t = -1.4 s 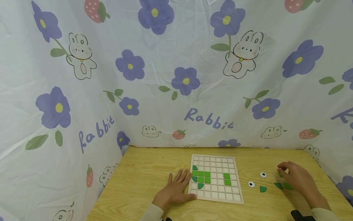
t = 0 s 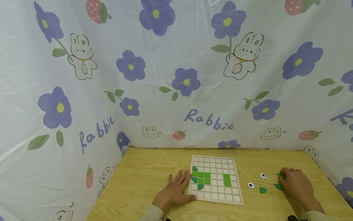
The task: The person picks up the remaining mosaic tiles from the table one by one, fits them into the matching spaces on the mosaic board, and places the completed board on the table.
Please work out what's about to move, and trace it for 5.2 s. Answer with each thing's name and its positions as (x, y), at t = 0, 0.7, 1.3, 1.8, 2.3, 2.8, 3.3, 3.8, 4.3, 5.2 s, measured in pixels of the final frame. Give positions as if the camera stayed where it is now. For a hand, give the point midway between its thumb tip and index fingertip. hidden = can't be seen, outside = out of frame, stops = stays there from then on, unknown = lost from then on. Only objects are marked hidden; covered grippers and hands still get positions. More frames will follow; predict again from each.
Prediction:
light green square tile: (281, 176) (280, 176) (277, 175) (273, 171) (265, 170) (258, 170) (249, 168) (241, 170) (232, 171) (220, 176)
right hand: (272, 174) (271, 174) (268, 173) (263, 171) (256, 170) (249, 170) (241, 169) (233, 170) (224, 172) (213, 175)

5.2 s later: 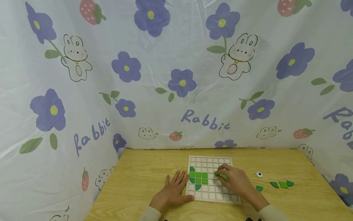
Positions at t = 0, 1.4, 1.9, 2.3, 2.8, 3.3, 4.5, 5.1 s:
light green square tile: (217, 176) (210, 181) stops
right hand: (210, 175) (205, 182) (205, 182) (205, 183) (214, 181) (230, 178) (273, 182) (275, 187)

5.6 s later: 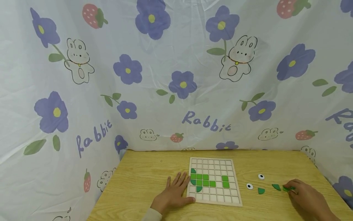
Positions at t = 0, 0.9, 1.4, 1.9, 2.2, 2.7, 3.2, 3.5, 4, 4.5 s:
light green square tile: (286, 188) (283, 187) (274, 182) (264, 178) (256, 177) (245, 175) (235, 176) (230, 179) (224, 181) (219, 183)
right hand: (278, 191) (275, 188) (267, 184) (256, 181) (249, 178) (238, 177) (229, 177) (225, 179) (218, 181) (214, 184)

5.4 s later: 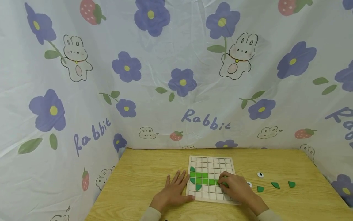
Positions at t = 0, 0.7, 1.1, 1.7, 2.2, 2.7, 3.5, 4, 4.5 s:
right hand: (213, 184) (219, 180) (231, 178) (256, 179) (268, 180) stops

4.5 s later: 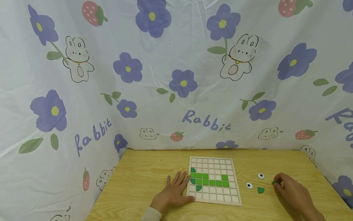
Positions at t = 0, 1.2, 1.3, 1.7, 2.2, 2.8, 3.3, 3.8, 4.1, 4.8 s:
dark green quarter-circle tile: (275, 182) (248, 174) (246, 174) (239, 175) (232, 177) stops
right hand: (267, 181) (240, 173) (239, 173) (232, 173) (226, 174) (224, 174) (224, 174) (225, 176) (224, 176) (231, 176)

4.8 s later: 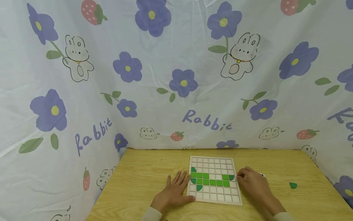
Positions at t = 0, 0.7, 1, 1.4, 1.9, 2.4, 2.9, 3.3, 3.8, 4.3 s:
dark green quarter-circle tile: (262, 190) (262, 190) (262, 190) (261, 190) (262, 190) (262, 189) (262, 189) (259, 186) (250, 183) (242, 182)
right hand: (231, 176) (252, 179) (256, 182) (252, 187) (256, 189) (255, 188) (254, 186) (251, 184) (244, 182) (235, 179)

